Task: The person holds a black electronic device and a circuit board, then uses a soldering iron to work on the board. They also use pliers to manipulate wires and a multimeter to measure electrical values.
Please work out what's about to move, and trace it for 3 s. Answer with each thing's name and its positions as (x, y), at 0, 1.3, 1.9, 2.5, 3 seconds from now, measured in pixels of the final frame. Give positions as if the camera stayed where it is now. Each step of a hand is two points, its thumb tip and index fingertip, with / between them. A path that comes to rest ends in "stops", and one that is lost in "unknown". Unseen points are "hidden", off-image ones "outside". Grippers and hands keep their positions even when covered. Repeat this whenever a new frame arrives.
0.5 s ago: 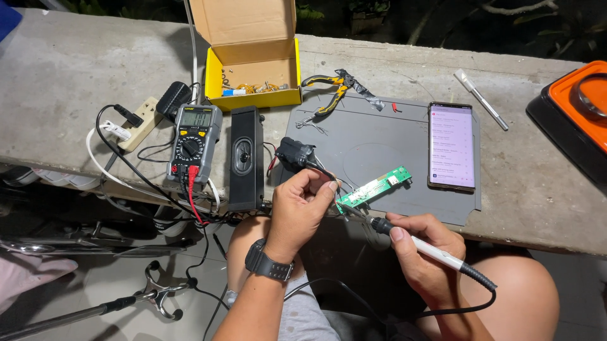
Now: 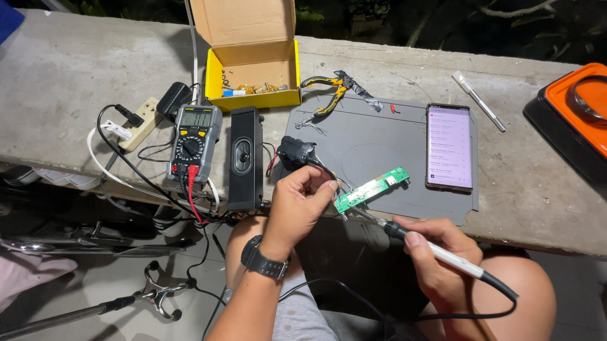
white soldering iron with black cord: (436, 251) (512, 261) (515, 254) (482, 234) (470, 224)
black taped battery pack with wires: (296, 152) (315, 119) (308, 122) hidden hidden
left hand: (336, 182)/(335, 188) (340, 127)/(346, 127) (359, 128)/(360, 127) (360, 114)/(359, 114) (355, 114)/(359, 113)
right hand: (411, 237)/(404, 227) (498, 242)/(489, 233) (502, 238)/(495, 230) (472, 220)/(472, 209) (457, 212)/(458, 200)

